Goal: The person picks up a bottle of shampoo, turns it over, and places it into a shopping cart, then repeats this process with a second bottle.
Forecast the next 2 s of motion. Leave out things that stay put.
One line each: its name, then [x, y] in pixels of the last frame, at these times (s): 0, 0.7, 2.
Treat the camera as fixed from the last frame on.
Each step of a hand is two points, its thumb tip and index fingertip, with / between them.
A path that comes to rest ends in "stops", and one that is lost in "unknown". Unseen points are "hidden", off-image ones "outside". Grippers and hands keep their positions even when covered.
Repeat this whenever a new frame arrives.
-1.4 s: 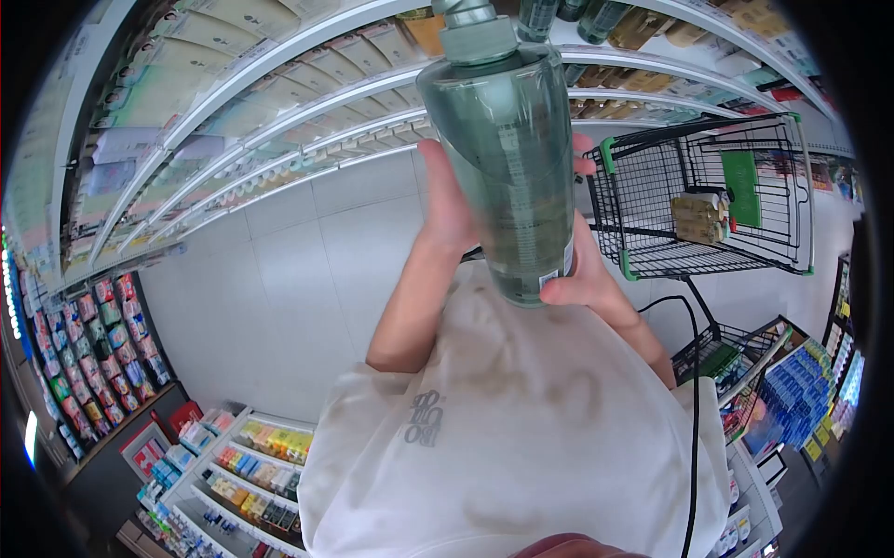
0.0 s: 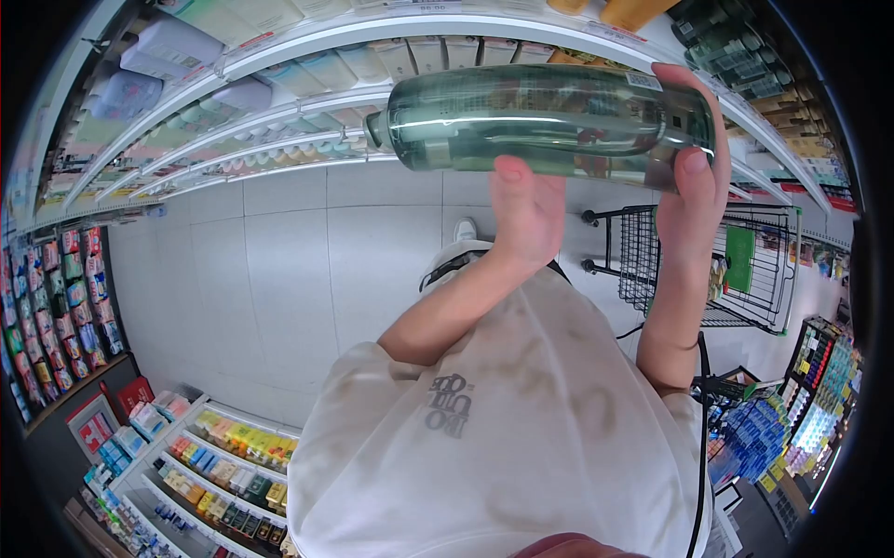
green translucent pump shampoo bottle: [545, 123] [514, 114] [541, 99]
left hand: [493, 169]/[525, 88] [478, 156]/[501, 97] [584, 168]/[538, 47]
right hand: [686, 144]/[667, 72] [661, 128]/[636, 72] [515, 220]/[525, 157]

